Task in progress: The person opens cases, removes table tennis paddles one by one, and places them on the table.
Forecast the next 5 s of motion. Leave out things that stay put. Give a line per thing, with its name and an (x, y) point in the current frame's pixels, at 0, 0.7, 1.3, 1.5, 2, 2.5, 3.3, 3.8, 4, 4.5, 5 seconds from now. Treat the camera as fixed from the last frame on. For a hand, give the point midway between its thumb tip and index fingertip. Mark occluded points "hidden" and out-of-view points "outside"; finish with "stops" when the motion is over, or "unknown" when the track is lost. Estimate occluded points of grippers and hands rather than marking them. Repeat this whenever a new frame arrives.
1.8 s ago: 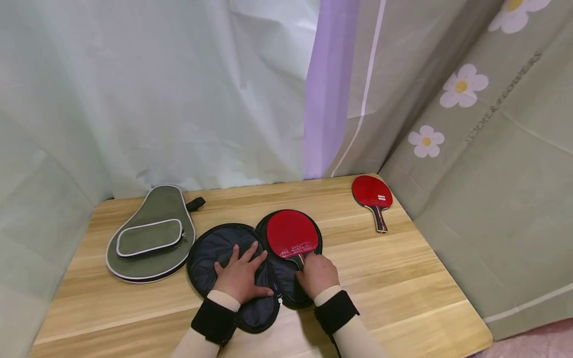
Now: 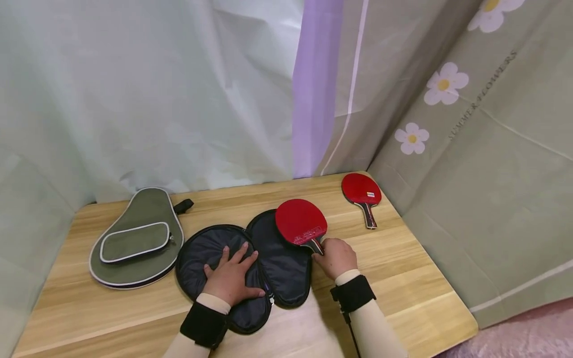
red table tennis paddle: (303, 225) (320, 204) (320, 198) (320, 196) (320, 196) (320, 195) (326, 195) stops
right hand: (308, 258) (323, 231) (322, 225) (324, 223) (325, 222) (325, 220) (328, 221) (327, 221) (327, 221) (310, 218) (265, 259)

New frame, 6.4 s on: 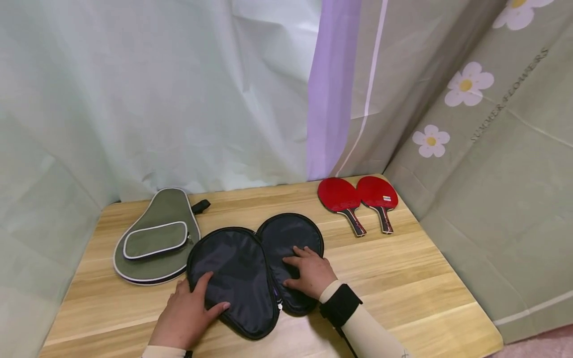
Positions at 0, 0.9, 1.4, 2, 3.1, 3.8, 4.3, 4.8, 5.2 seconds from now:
purple paddle case with black lining: (262, 268) (274, 266) (276, 265) (287, 258) (287, 259) (285, 260) (285, 242) (288, 227) (291, 217)
left hand: (210, 289) (240, 262) (257, 255) (266, 271) (269, 284) (272, 288) (271, 266) (252, 277) (246, 289)

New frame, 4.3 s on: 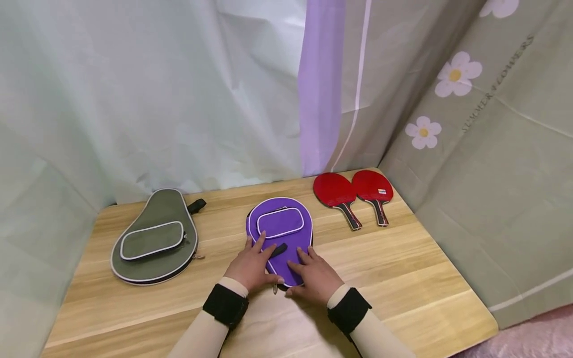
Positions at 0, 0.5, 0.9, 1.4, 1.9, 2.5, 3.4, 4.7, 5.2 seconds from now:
purple paddle case with black lining: (281, 238) (284, 224) (286, 214) (288, 207) stops
olive green paddle case: (158, 239) (158, 239) (158, 239) (158, 239) (158, 239) (158, 239) (166, 246) (213, 271) (214, 271)
left hand: (267, 263) (249, 273) (243, 285) (242, 287) (241, 287) (222, 267) (190, 258) (225, 265) (225, 263)
right hand: (277, 279) (279, 261) (280, 249) (282, 240) (282, 246) (264, 288) (257, 290) (250, 273) (249, 269)

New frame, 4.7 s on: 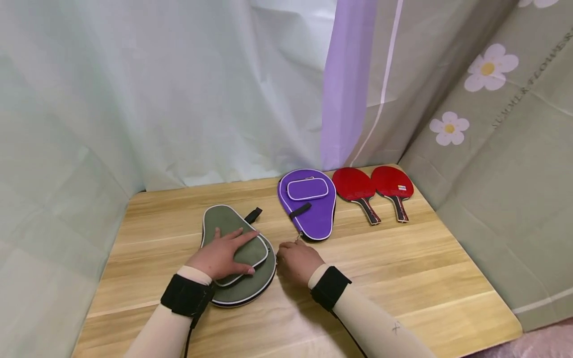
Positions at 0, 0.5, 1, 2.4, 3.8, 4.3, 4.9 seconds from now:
olive green paddle case: (235, 259) (236, 258) (236, 258) (240, 263) (246, 259) (248, 259) (250, 262)
left hand: (247, 253) (247, 252) (247, 251) (251, 239) (259, 252) (259, 244) (256, 258)
right hand: (270, 263) (267, 259) (270, 266) (271, 289) (279, 283) (279, 284) (280, 290)

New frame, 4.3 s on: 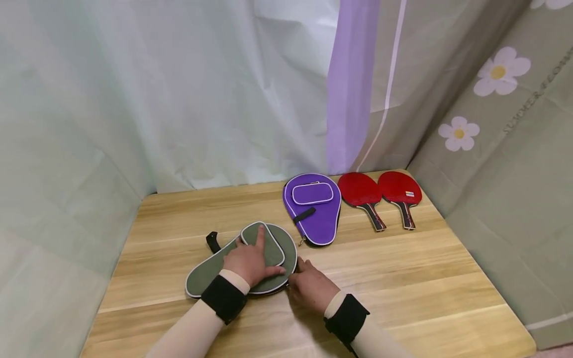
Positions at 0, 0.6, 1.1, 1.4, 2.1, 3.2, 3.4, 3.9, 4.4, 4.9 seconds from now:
olive green paddle case: (251, 262) (252, 264) (251, 270) (253, 273) (257, 275) (260, 275) (261, 275) (261, 272) (261, 266) (261, 263)
left hand: (262, 248) (258, 261) (256, 257) (253, 256) (254, 257) (261, 282) (260, 282) (262, 277) (263, 269) (264, 264)
right hand: (281, 288) (282, 294) (284, 287) (284, 285) (283, 286) (281, 283) (280, 286) (277, 307) (279, 313) (281, 317)

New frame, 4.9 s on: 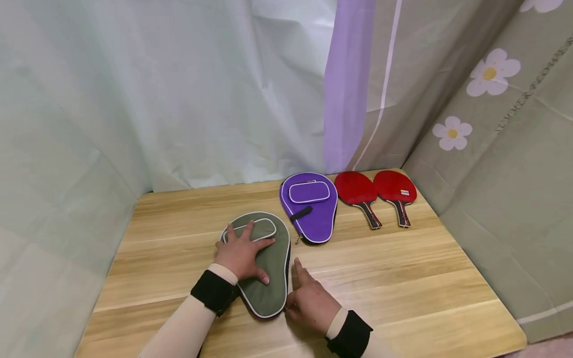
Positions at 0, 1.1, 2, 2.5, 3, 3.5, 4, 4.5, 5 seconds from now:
olive green paddle case: (258, 261) (259, 257) (258, 257) (258, 258) (261, 273) (260, 273) (260, 272) (256, 272) (250, 271)
left hand: (262, 262) (264, 268) (264, 266) (262, 269) (261, 286) (289, 282) (285, 279) (278, 274) (274, 267)
right hand: (278, 315) (273, 323) (252, 324) (252, 320) (283, 284) (285, 289) (280, 291) stops

